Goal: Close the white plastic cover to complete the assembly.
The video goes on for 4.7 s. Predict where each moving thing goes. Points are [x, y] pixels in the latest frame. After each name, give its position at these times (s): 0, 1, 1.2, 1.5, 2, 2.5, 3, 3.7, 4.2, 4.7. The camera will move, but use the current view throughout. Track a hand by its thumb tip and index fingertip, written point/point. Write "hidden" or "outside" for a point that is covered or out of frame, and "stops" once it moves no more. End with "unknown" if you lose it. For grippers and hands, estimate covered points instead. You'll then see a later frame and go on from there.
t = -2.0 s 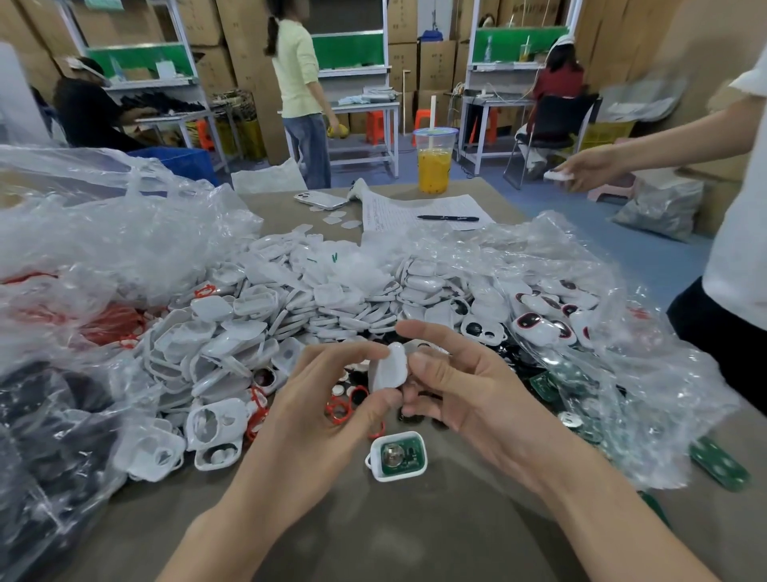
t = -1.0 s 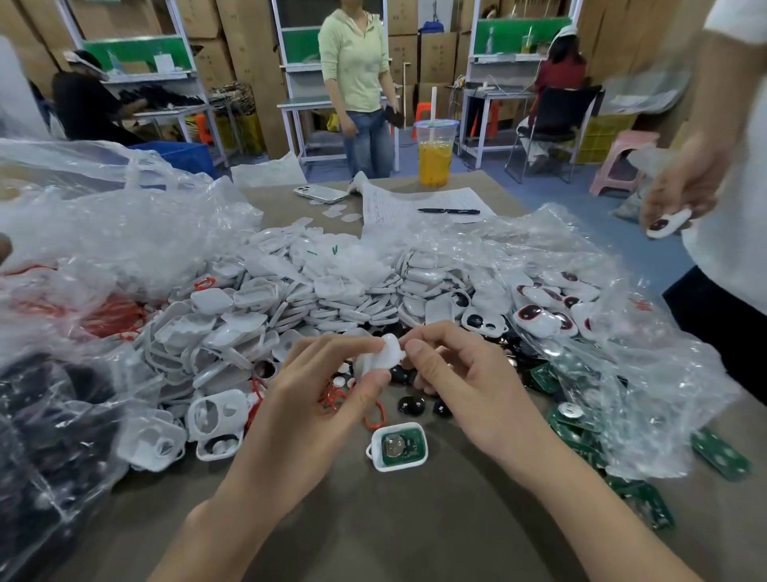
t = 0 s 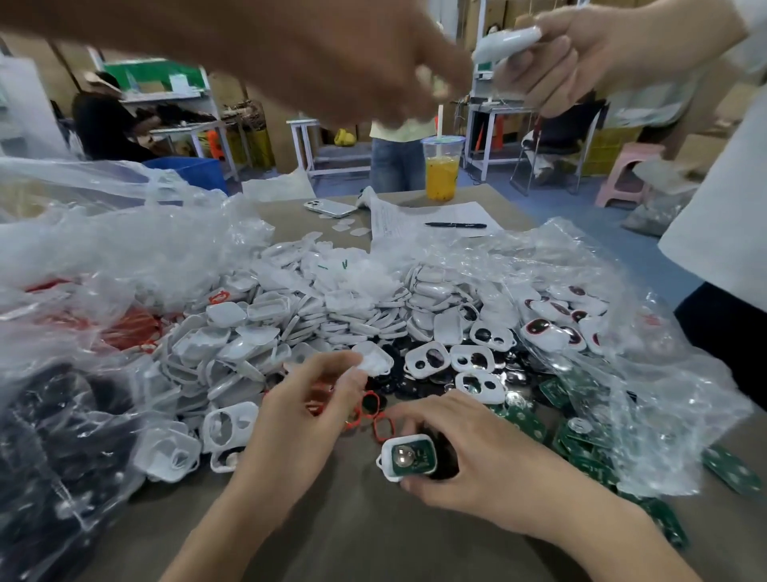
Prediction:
white plastic cover: [366, 358] [374, 363] [393, 384] [354, 346] [340, 340] [337, 349] [338, 347] [338, 397] [333, 407] [333, 407]
white plastic casing with loop: [407, 457] [410, 400] [412, 401] [410, 399] [375, 465] [369, 487] [370, 487] [371, 485] [385, 486] [377, 481]
green circuit board with coin battery: [411, 457] [415, 401] [421, 403] [415, 399] [380, 464] [376, 483] [376, 483] [375, 483] [388, 486] [382, 481]
left hand: [359, 373]/[365, 360] [381, 370]/[367, 361] [403, 398]/[392, 384] [348, 350]/[345, 343] [318, 347]/[328, 340] [322, 348]/[331, 342] [320, 348]/[331, 345] [346, 406]/[341, 386] [380, 483]/[384, 482] [385, 496]/[385, 481]
right hand: [397, 483]/[380, 415] [402, 424]/[404, 353] [404, 430]/[405, 345] [402, 426]/[404, 346] [373, 496]/[378, 470] [373, 492]/[372, 471] [373, 492]/[370, 473] [383, 516]/[368, 455] [397, 517]/[366, 427] [395, 516]/[364, 429]

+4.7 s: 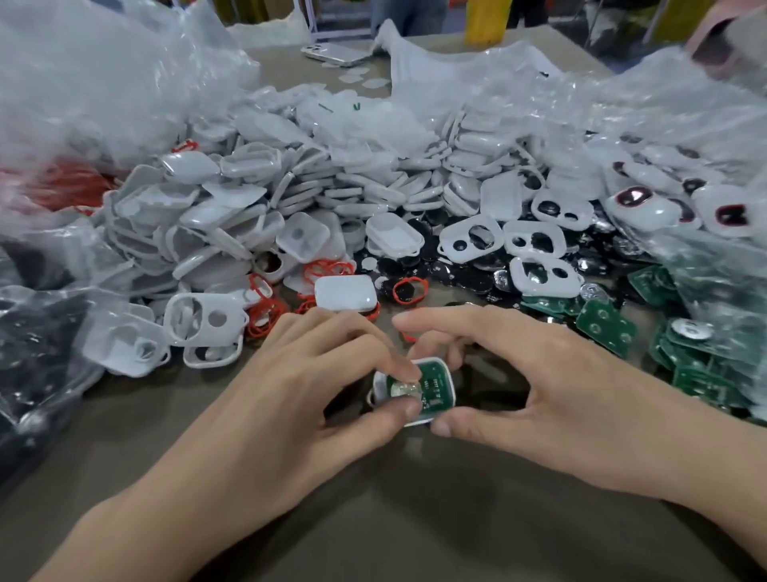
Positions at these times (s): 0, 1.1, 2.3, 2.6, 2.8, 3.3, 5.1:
left hand: [418, 406]/[417, 386] [411, 412]/[401, 380] [404, 398]/[414, 393] [408, 391]/[417, 393] [406, 395]/[418, 394] [417, 396]/[432, 394] [361, 399]/[382, 401]
right hand: [432, 431]/[391, 319] [429, 427]/[391, 309] [420, 431]/[386, 323] [423, 433]/[389, 315] [423, 432]/[389, 321] [425, 427]/[387, 315] [431, 424]/[417, 402]

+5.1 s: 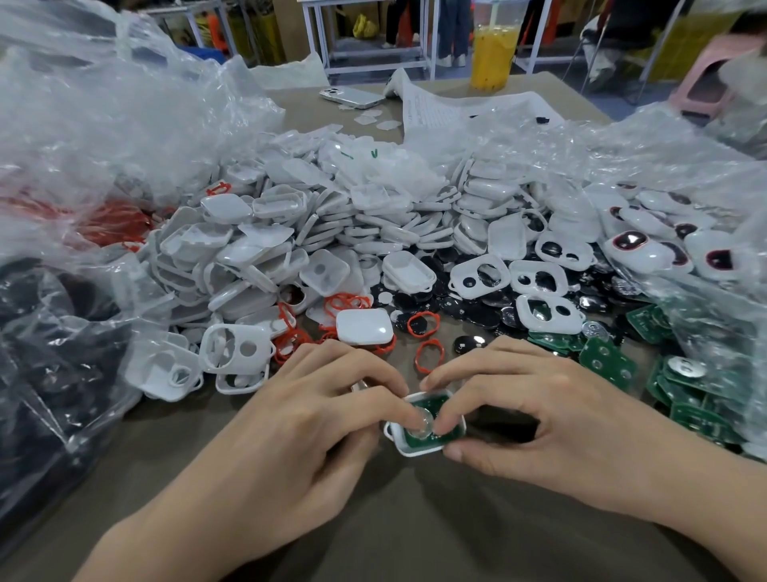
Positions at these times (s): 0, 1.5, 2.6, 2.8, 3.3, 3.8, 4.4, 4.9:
white plastic cover: [364, 326] [364, 326] [368, 326] [385, 304] [463, 344] [429, 376] [435, 407] [439, 407]
white plastic casing with loop: [425, 424] [431, 418] [440, 416] [440, 416] [440, 416] [442, 419] [437, 415] [436, 414]
green circuit board with coin battery: [429, 422] [438, 416] [445, 416] [445, 416] [445, 416] [447, 418] [458, 415] [454, 419]
left hand: [381, 429]/[401, 431] [410, 444]/[447, 431] [375, 346]/[377, 328] [376, 323]/[369, 293] [438, 355]/[428, 346] [427, 411]/[440, 392] [434, 437]/[442, 421] [433, 431]/[448, 422]
right hand: [447, 454]/[433, 433] [444, 465]/[430, 384] [449, 466]/[423, 359] [470, 393]/[446, 304] [481, 352]/[467, 331] [465, 424]/[442, 297] [448, 446]/[419, 318] [442, 445]/[415, 321]

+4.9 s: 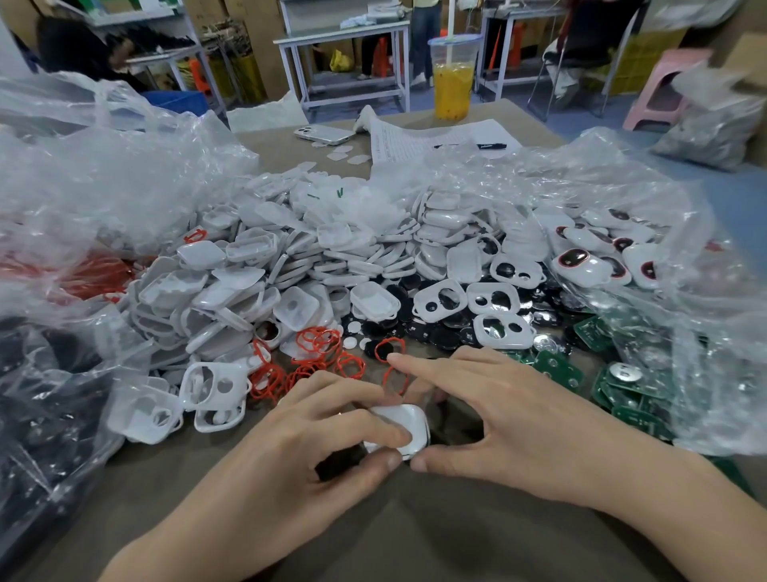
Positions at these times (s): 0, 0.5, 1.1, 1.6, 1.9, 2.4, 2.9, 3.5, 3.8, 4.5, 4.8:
white plastic cover: [398, 430] [392, 424] [328, 347] [321, 350] [314, 355] [315, 359] [303, 385] [304, 379] stops
green circuit board with coin battery: [416, 439] [413, 444] [400, 438] stops
left hand: [395, 452]/[410, 442] [391, 447]/[405, 417] [328, 370]/[327, 351] [327, 366]/[327, 347] [329, 364]/[327, 344] [330, 366]/[329, 346] [338, 386]/[343, 365] [345, 452]/[386, 462] [343, 450]/[387, 466] [341, 424]/[375, 432] [334, 415]/[364, 411]
right hand: [405, 465]/[377, 350] [411, 469]/[379, 347] [409, 469]/[392, 438] [412, 470]/[383, 442] [409, 465]/[384, 451] stops

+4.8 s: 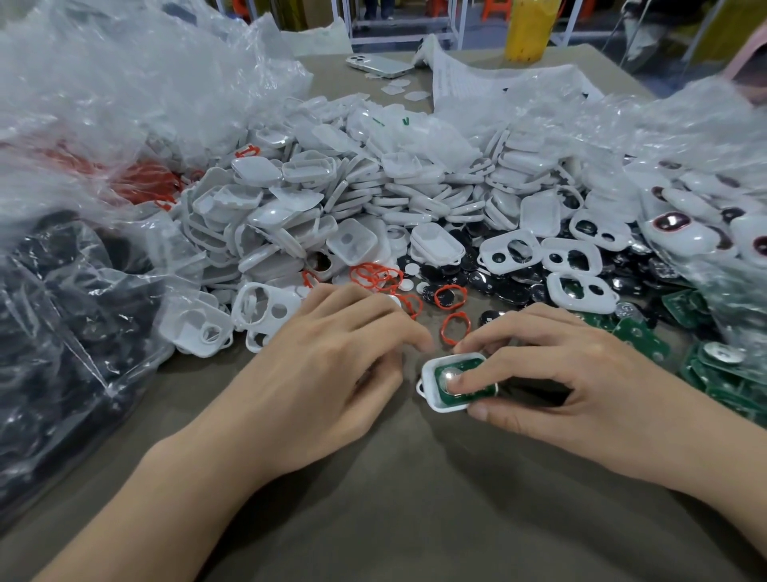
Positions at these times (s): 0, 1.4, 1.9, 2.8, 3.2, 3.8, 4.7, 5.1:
white plastic cover: [391, 300] [391, 300] [391, 300] [391, 300] [382, 313] [380, 307] [469, 360] [475, 366]
green circuit board with coin battery: [461, 382] [465, 377] [473, 378] [462, 382] [456, 378] [457, 377] [488, 380] hidden
left hand: [391, 352]/[422, 353] [464, 389]/[449, 373] [463, 383]/[471, 383] [439, 380]/[464, 385] [379, 322]/[391, 310] [380, 327]/[385, 313] [457, 392]/[461, 372] [461, 396]/[464, 376]
right hand: [475, 414]/[444, 395] [464, 423]/[439, 304] [467, 424]/[443, 296] [464, 414]/[480, 395] [465, 412]/[485, 396] [465, 414]/[484, 398] [477, 415]/[480, 347] [471, 407]/[477, 349]

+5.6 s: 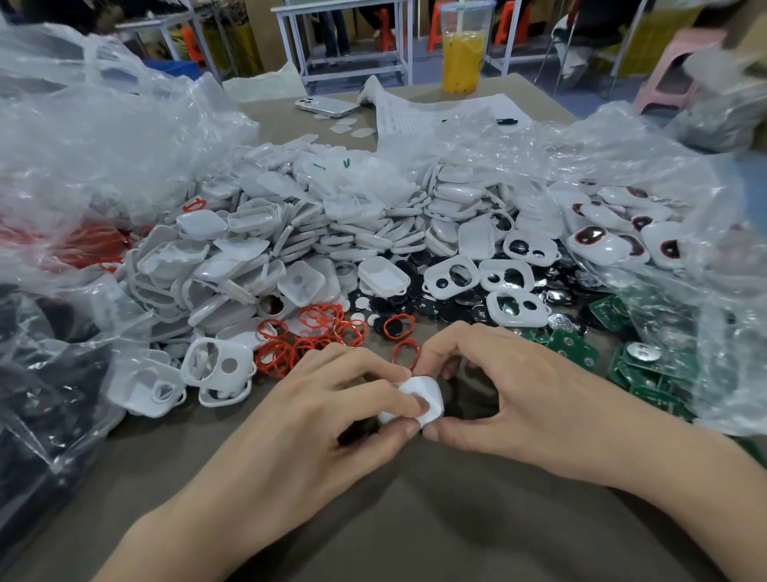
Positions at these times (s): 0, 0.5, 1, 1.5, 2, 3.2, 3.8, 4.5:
white plastic casing with loop: [416, 406] [415, 402] [416, 400] [416, 400] [416, 410] [430, 311] [434, 319] [424, 336]
left hand: [416, 427]/[425, 422] [420, 428]/[428, 427] [418, 423]/[422, 418] [413, 426]/[415, 418] [403, 433]/[427, 404] [406, 303]/[427, 295] [413, 298]/[427, 323] [424, 313]/[427, 328]
right hand: [420, 435]/[420, 381] [419, 425]/[414, 375] [419, 428]/[414, 382] [420, 426]/[410, 383] [418, 440]/[423, 410] [465, 288]/[430, 287] [463, 290]/[428, 301] [434, 329]/[417, 315]

